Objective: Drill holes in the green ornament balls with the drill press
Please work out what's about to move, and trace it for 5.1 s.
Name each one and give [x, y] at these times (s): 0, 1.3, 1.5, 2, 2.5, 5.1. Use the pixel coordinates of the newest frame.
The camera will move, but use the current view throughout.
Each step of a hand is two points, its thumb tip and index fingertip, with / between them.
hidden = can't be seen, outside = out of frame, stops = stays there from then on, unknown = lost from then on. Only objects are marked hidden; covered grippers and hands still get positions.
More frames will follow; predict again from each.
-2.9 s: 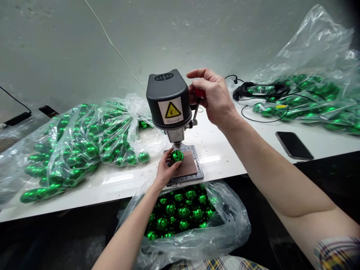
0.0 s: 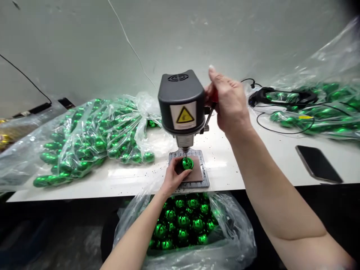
drill press feed lever with red knob: [211, 110] [208, 105] [208, 106] [212, 105] [198, 141] [199, 122]
left hand: [191, 170]/[184, 159] [191, 167]/[184, 156] [189, 165]/[184, 156] [190, 170]/[185, 159] [191, 170]/[185, 159] [164, 147]/[157, 149]
right hand: [212, 61]/[207, 93] [213, 59]/[209, 89] [214, 58]/[210, 90] [220, 55]/[214, 92] [224, 113]/[223, 150] [208, 85]/[214, 111]

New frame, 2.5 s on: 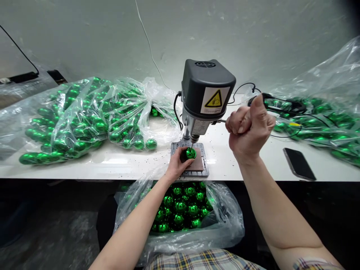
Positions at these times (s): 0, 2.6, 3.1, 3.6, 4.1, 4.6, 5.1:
drill press feed lever with red knob: [228, 122] [229, 105] [231, 102] [231, 100] [231, 106] stops
shiny green ornament ball: [151, 144] [151, 144] [151, 144] [160, 144] [173, 145] [186, 148] [190, 153]
left hand: [194, 159]/[188, 149] [167, 136]/[160, 138] [163, 129]/[161, 128] unknown
right hand: [258, 98]/[243, 135] [240, 72]/[241, 98] [240, 72]/[238, 98] [240, 67]/[238, 98] [242, 67]/[238, 97] [243, 64]/[239, 96] [248, 57]/[239, 96]

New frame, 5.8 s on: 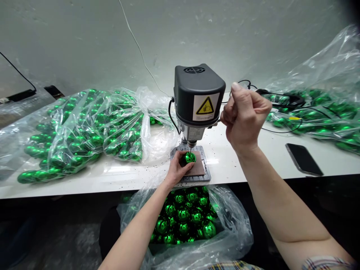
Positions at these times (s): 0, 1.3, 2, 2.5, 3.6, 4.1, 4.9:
drill press feed lever with red knob: [222, 119] [221, 115] [221, 108] [221, 106] [223, 112] stops
shiny green ornament ball: hidden hidden [159, 120] [155, 122] [185, 156] [186, 155] [190, 158]
left hand: [194, 163]/[188, 154] [190, 163]/[183, 157] [166, 120]/[165, 120] [160, 120]/[157, 119] [186, 160]/[184, 151] [190, 161]/[186, 149] [194, 163]/[187, 152]
right hand: [234, 85]/[234, 116] [233, 83]/[235, 111] [225, 76]/[231, 101] [225, 73]/[230, 101] [234, 67]/[231, 101] [235, 66]/[231, 100] [233, 69]/[232, 101]

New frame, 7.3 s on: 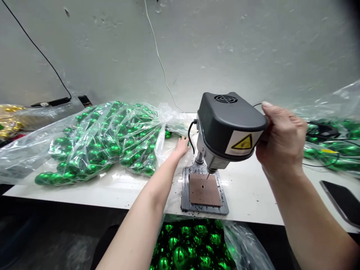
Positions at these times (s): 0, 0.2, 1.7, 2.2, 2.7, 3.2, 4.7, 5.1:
drill press feed lever with red knob: [262, 140] [262, 135] [257, 138] [259, 140] [258, 141] [263, 161] [260, 145] [260, 140]
shiny green ornament ball: hidden [180, 141] [187, 179] [201, 179] [207, 182] [207, 182] [194, 226] hidden
left hand: [192, 142]/[190, 140] [184, 140]/[180, 137] [188, 179]/[182, 172] [203, 184]/[199, 171] [213, 192]/[207, 174] [212, 192]/[206, 174] [203, 217]/[198, 201] unknown
right hand: [261, 108]/[272, 130] [261, 106]/[271, 129] [267, 96]/[268, 122] [280, 89]/[270, 122] [274, 91]/[270, 123] [287, 145]/[279, 179] [277, 114]/[278, 144] [276, 113]/[274, 142]

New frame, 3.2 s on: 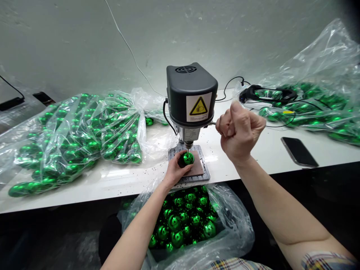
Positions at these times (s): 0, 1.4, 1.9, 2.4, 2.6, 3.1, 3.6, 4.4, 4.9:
drill press feed lever with red knob: [218, 124] [215, 111] [214, 107] [215, 106] [214, 110] [219, 113] [219, 111] [219, 119] [216, 126]
shiny green ornament ball: [188, 158] [179, 196] hidden hidden hidden hidden hidden hidden hidden
shiny green ornament ball: [150, 121] [150, 121] [150, 127] [151, 135] [151, 138] [174, 159] [185, 156] [188, 158] [188, 159]
left hand: [193, 165]/[187, 152] [185, 186]/[181, 176] unknown
right hand: [232, 105]/[232, 137] [225, 78]/[229, 107] [223, 77]/[225, 106] [224, 77]/[226, 107] [225, 77]/[226, 106] [228, 73]/[229, 104] [232, 68]/[231, 104] [229, 88]/[231, 120] [224, 121]/[235, 143]

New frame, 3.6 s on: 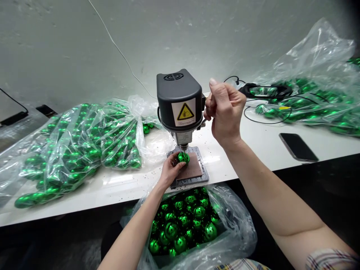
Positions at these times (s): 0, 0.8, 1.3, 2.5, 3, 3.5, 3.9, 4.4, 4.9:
drill press feed lever with red knob: [206, 115] [207, 123] [206, 129] [205, 113] [202, 111] [203, 112] [204, 115] stops
shiny green ornament ball: [183, 158] [185, 161] [185, 161] [179, 215] hidden hidden hidden hidden hidden
shiny green ornament ball: [146, 129] [146, 129] [146, 129] [146, 129] [153, 138] [161, 149] [169, 160] [184, 161] [186, 161]
left hand: [185, 161]/[180, 152] [190, 167]/[183, 155] [190, 167]/[183, 155] [176, 183]/[174, 174] unknown
right hand: [213, 75]/[217, 107] [211, 94]/[218, 122] [211, 124]/[225, 144] [207, 84]/[213, 108] [205, 84]/[211, 109] [207, 82]/[212, 108] [209, 81]/[214, 107] [211, 78]/[217, 107] [211, 82]/[218, 110]

